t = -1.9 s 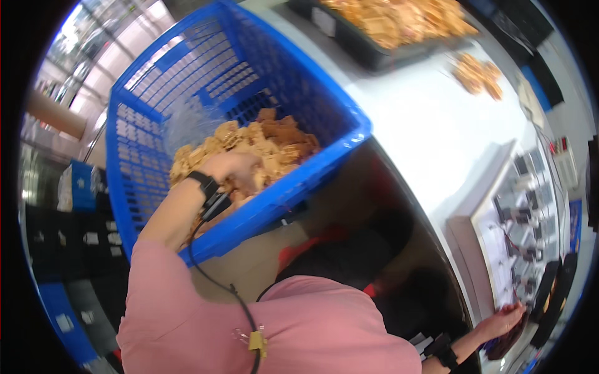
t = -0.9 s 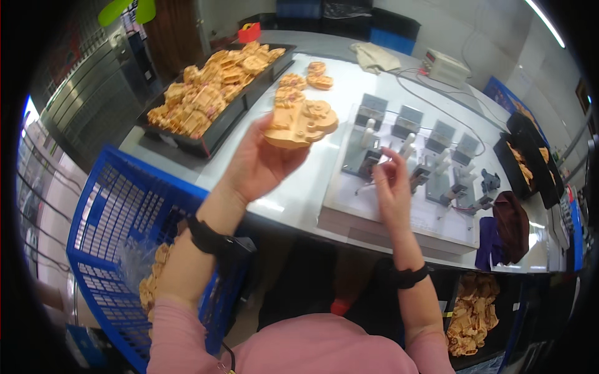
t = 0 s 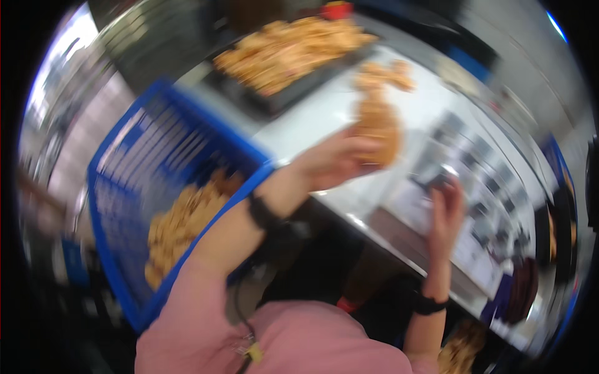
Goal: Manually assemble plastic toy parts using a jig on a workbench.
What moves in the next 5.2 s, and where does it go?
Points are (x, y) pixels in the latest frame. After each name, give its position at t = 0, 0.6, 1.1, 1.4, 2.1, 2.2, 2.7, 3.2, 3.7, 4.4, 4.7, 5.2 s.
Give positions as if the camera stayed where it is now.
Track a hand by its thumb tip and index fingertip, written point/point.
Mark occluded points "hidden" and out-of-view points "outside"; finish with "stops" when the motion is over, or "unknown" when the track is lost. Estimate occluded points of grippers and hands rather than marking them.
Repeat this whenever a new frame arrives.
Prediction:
yellow plastic toy gearbox: (376, 133) (418, 136) (388, 114) (445, 137) (447, 153) stops
yellow plastic toy gearbox: hidden hidden hidden hidden hidden hidden (189, 211) (190, 198) (285, 99) (421, 151) (428, 150) (458, 137)
left hand: (380, 143)/(389, 126) (419, 155)/(409, 123) (391, 128)/(391, 106) (434, 130)/(450, 125) (388, 133)/(419, 105) (321, 119)/(338, 80) (195, 217)/(192, 207) (185, 199)/(189, 192) (272, 78)/(295, 80) (426, 133)/(437, 139) (430, 132)/(448, 143) (466, 120)/(466, 126)
right hand: (437, 194)/(449, 175) (459, 191)/(470, 175) (431, 202)/(438, 188) (425, 207)/(435, 192) (442, 198)/(451, 191) (437, 196)/(441, 193) (447, 196)/(446, 195) (447, 195)/(445, 195) (467, 223)/(471, 220) (466, 226)/(479, 212) (464, 225)/(477, 209) (464, 229)/(469, 218)

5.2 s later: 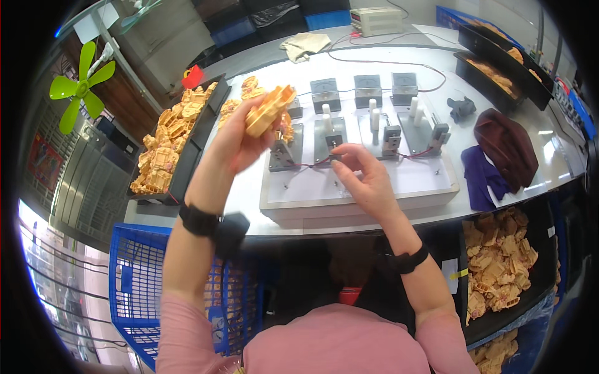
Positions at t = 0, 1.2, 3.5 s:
yellow plastic toy gearbox: (270, 110) (324, 124) (324, 124)
left hand: (259, 95)/(277, 93) (281, 101)/(272, 81) (263, 142)/(286, 139)
right hand: (339, 167)/(339, 154) (361, 156)/(363, 138) unknown

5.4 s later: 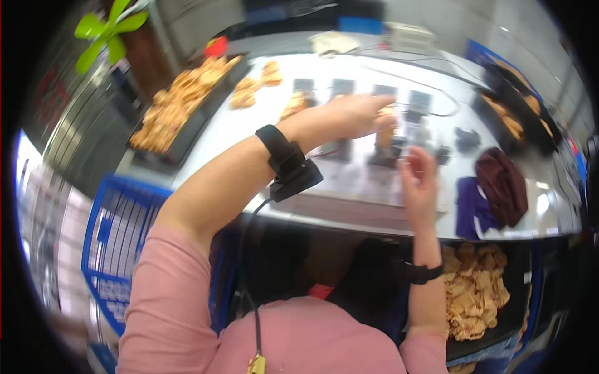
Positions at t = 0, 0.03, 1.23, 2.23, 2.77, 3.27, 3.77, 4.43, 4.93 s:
left hand: (391, 116)/(391, 99) (382, 115)/(380, 94) (187, 269)/(187, 247) (252, 154)/(256, 151) (262, 178)/(261, 171) stops
right hand: (400, 164)/(410, 149) (406, 164)/(415, 149) (437, 152)/(444, 143) (429, 162)/(424, 160) (395, 186)/(397, 179) (394, 185)/(397, 183) (356, 182)/(358, 174) (346, 177)/(348, 175) (339, 179)/(347, 173)

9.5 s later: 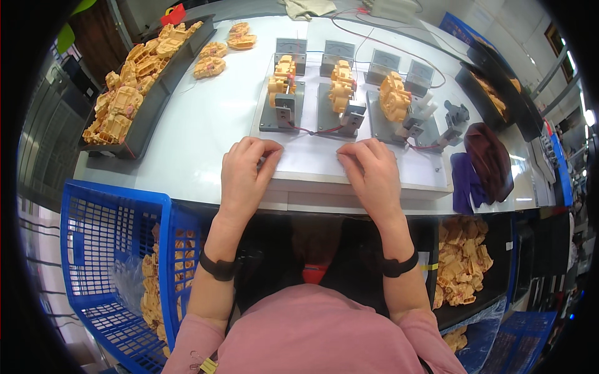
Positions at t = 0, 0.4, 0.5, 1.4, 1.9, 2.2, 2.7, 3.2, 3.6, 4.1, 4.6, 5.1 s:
yellow plastic toy gearbox: (394, 96) (394, 96) (394, 96) (394, 96) (394, 96) (394, 96) (394, 96) (394, 96) (394, 96) (394, 96) (394, 96) (481, 169)
left hand: (278, 153)/(275, 152) (276, 152)/(274, 148) (277, 151)/(275, 150) (275, 152)/(273, 151) (276, 152)/(273, 151) (276, 152)/(273, 151) (278, 152)/(275, 151) (278, 152)/(274, 151) (277, 151)/(274, 149) (275, 149)/(272, 148) (272, 151)/(271, 141) (376, 106)/(381, 106)
right hand: (343, 158)/(345, 155) (344, 158)/(346, 156) (343, 159)/(345, 157) (397, 165)/(399, 162) (397, 164)/(400, 161) (398, 164)/(400, 160) (398, 164)/(399, 160) (398, 165)/(400, 162) (398, 161)/(400, 160) (397, 161)/(399, 158) (394, 160)/(398, 155) (390, 141)/(393, 133)

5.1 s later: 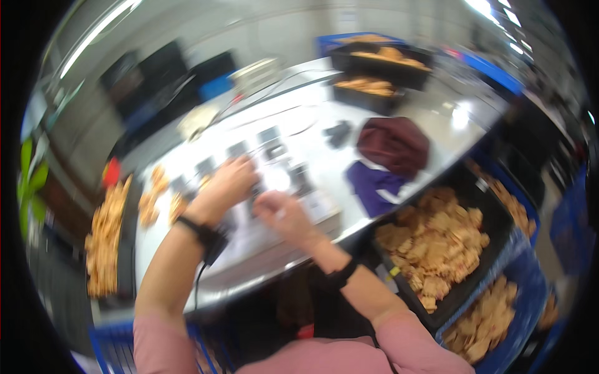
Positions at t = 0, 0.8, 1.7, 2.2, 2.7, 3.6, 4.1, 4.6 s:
yellow plastic toy gearbox: (361, 167) (479, 162) hidden hidden hidden hidden hidden hidden
left hand: (247, 188)/(252, 184) (220, 257)/(208, 209) (198, 279)/(188, 264) (197, 271)/(194, 261) stops
right hand: (256, 211)/(258, 203) (476, 175)/(476, 177) (239, 241)/(239, 237) stops

